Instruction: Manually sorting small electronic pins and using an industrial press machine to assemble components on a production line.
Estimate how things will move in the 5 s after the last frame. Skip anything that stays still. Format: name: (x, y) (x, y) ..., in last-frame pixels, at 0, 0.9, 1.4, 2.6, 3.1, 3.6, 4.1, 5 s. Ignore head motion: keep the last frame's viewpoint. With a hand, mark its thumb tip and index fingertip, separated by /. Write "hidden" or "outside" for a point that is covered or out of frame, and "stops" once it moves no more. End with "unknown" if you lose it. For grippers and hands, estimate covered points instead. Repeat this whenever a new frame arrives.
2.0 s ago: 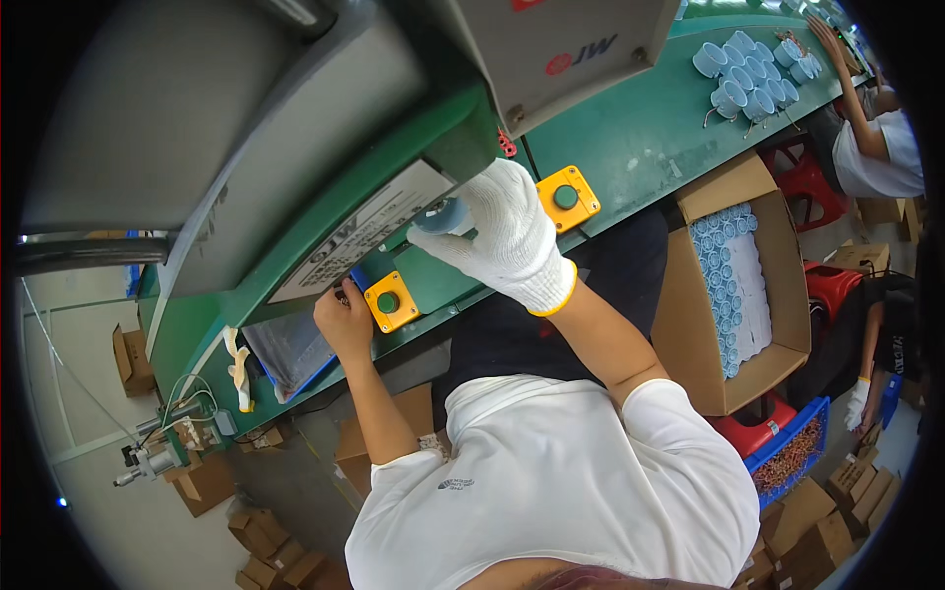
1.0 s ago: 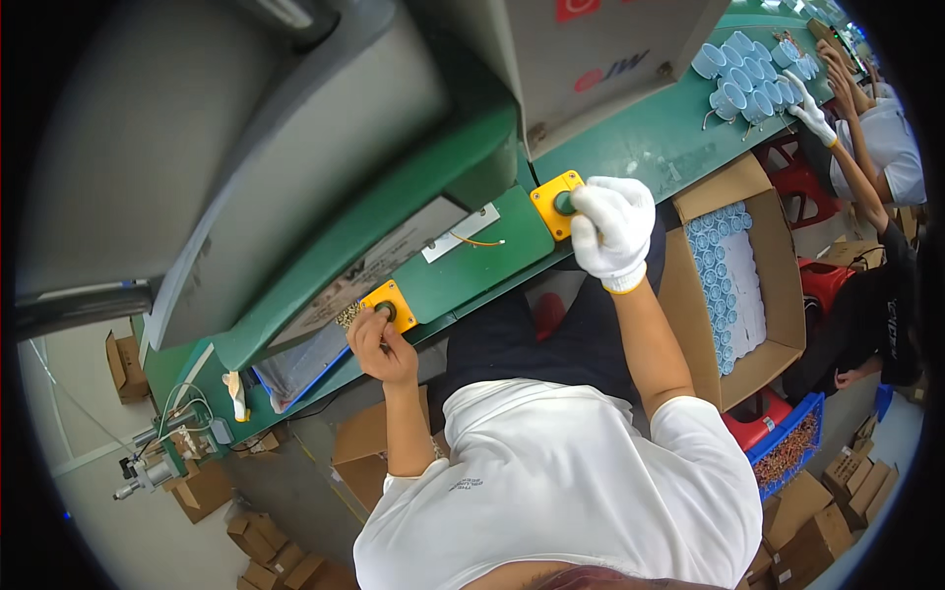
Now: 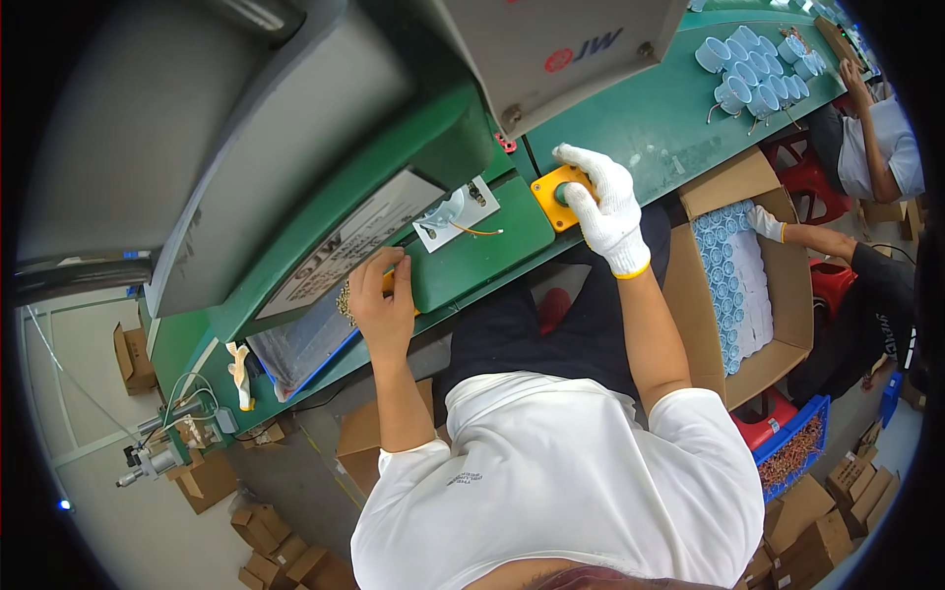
left hand: (403, 258)/(396, 256) (372, 188)/(363, 185) (416, 195)/(404, 184) (353, 284)/(349, 273) stops
right hand: (566, 190)/(565, 154) (575, 204)/(569, 184) (577, 201)/(570, 183) (569, 198)/(563, 168) (567, 197)/(561, 168) (510, 202)/(571, 121) (448, 219)/(453, 189) (542, 29)/(546, 25)

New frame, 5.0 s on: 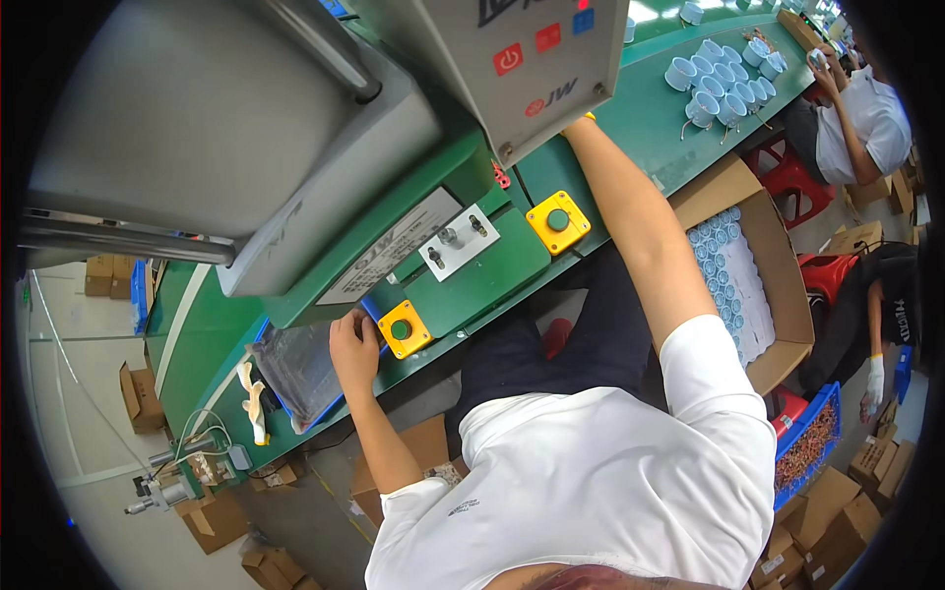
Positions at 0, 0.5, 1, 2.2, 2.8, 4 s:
light blue cup housing with wire: (703, 108) (702, 97) (491, 234) hidden hidden (446, 236)
left hand: (366, 320)/(362, 317) (360, 321)/(358, 320) (364, 321)/(360, 317) (363, 320)/(358, 320) (372, 314)/(366, 313) (390, 344)/(387, 338)
right hand: (522, 70)/(525, 66) (690, 94)/(703, 90) (488, 261)/(512, 202) (433, 254)/(438, 207) (473, 363)/(453, 339) (550, 232)/(553, 222)

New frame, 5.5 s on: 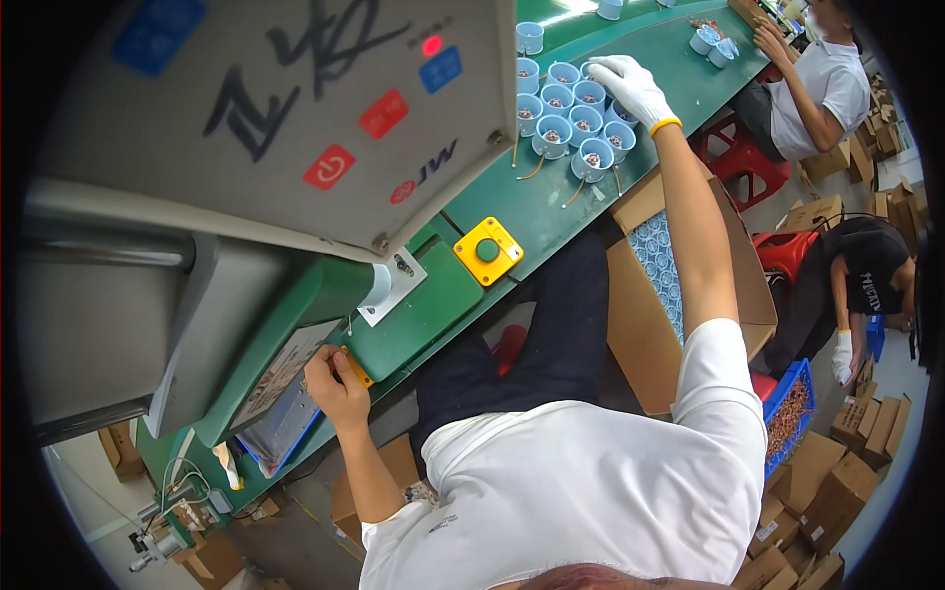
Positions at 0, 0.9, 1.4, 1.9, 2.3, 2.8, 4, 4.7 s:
bunch of light blue cup housings: (573, 118) (535, 164) (543, 174) (527, 166) stops
left hand: (337, 351)/(336, 351) (338, 352)/(339, 349) (335, 340)/(341, 344) (330, 282)/(318, 269) (347, 264)/(337, 258) (366, 265)/(353, 244) (310, 348)/(301, 334) (315, 366)/(310, 362)
right hand: (592, 70)/(594, 64) (560, 83)/(576, 75) (524, 68)/(530, 59) (498, 282)/(491, 266) (485, 288)/(481, 269) (489, 285)/(483, 265) (392, 323)/(386, 249) (375, 327)/(362, 247)

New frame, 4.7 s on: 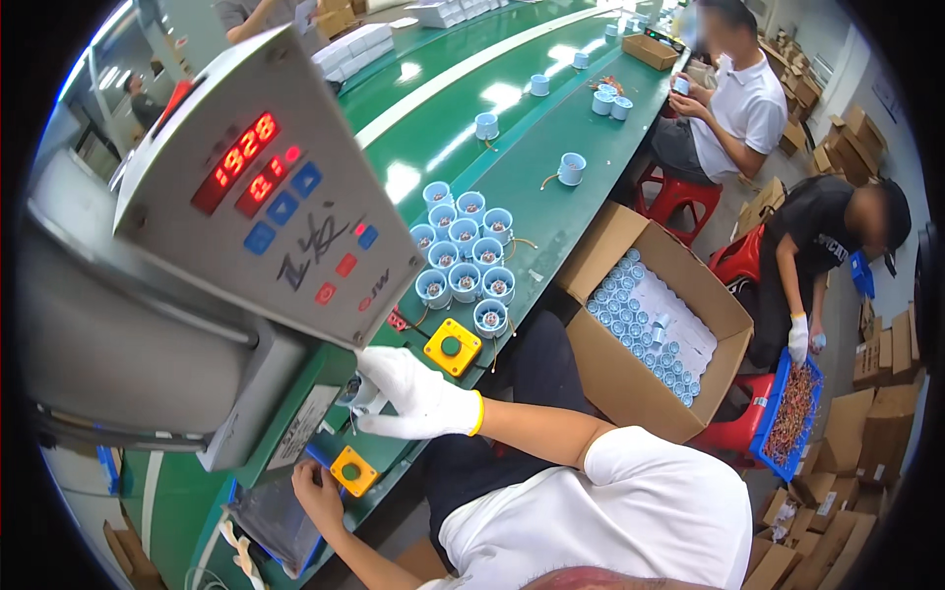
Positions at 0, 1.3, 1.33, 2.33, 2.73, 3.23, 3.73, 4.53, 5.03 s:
left hand: (325, 470)/(319, 467) (325, 463)/(320, 461) (324, 463)/(320, 462) (323, 461)/(317, 459) (321, 461)/(317, 460) (351, 475)/(349, 467) (328, 460)/(325, 454) (351, 438)/(344, 436) (321, 395)/(309, 387)
right hand: (372, 419)/(351, 354) (425, 183)/(445, 169) (426, 186)/(444, 171) (357, 412)/(349, 369) (358, 404)/(349, 371) (438, 359)/(434, 345) (432, 364)/(439, 354) (422, 374)/(413, 356) (427, 373)/(416, 356)

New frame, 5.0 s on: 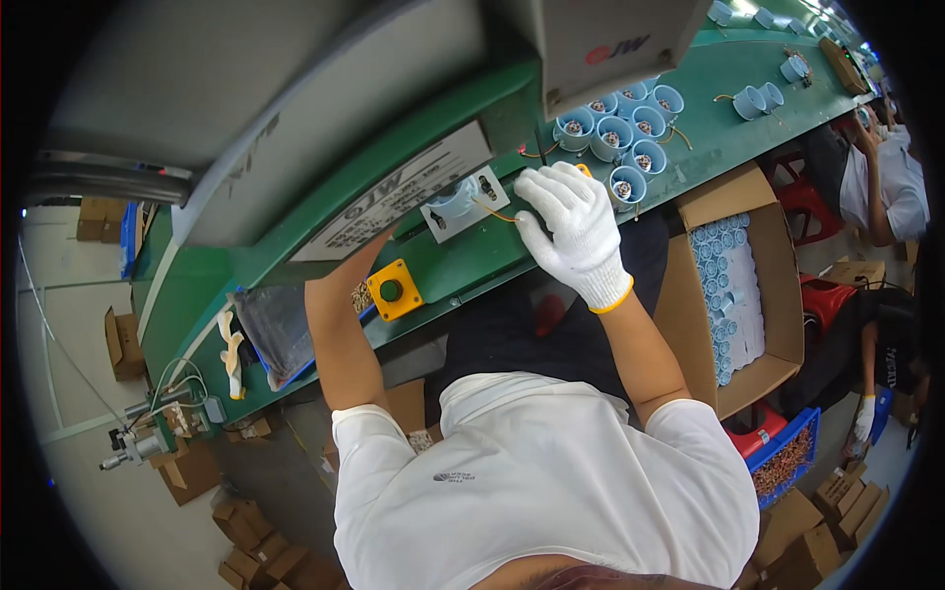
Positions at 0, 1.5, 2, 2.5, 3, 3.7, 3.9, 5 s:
light blue cup housing with wire: (455, 201) (455, 201) (455, 201) (455, 201) (562, 143) (663, 16) (671, 19) hidden
light blue cup housing with wire: (749, 102) (749, 102) (749, 102) (749, 102) (749, 102) (749, 102) (749, 102) (463, 203)
pair of light blue cup housings: hidden hidden hidden (796, 95) (796, 95) (796, 95) (772, 95) (689, 119)
left hand: (390, 195)/(379, 181) (349, 269)/(337, 254) (356, 283)/(352, 271) (350, 269)/(347, 266) (349, 271)/(346, 269) (349, 270)/(345, 270) (348, 275)/(344, 272) (354, 269)/(349, 264)
right hand: (531, 213)/(530, 189) (559, 194)/(557, 169) (505, 182)/(505, 175) (494, 179)/(493, 147) (520, 120)/(549, 108) (667, 14)/(671, 8) (745, 73)/(765, 70) (446, 222)/(442, 159)

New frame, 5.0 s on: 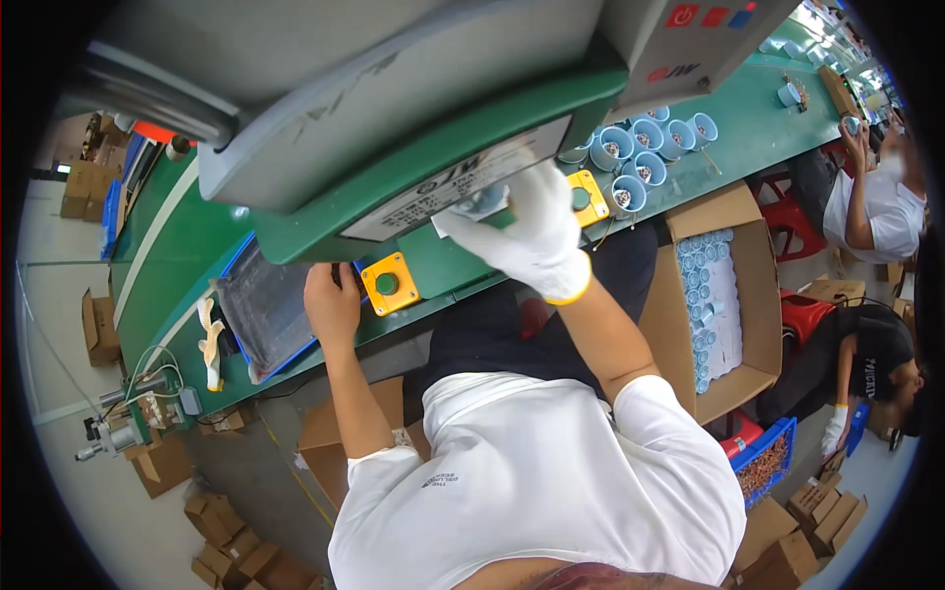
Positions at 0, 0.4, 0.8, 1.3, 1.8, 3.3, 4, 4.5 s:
left hand: (344, 261)/(339, 256) (337, 262)/(334, 257) (342, 261)/(338, 254) (386, 290)/(384, 287) (376, 277)/(373, 274) (455, 176)/(441, 165) (383, 280)/(376, 272) (333, 270)/(323, 261)
right hand: (454, 217)/(459, 153) (452, 209)/(460, 163) (445, 210)/(455, 163) (566, 205)/(566, 195) (563, 200)/(570, 191) (552, 202)/(551, 189) (570, 221)/(574, 211) (555, 223)/(567, 195)

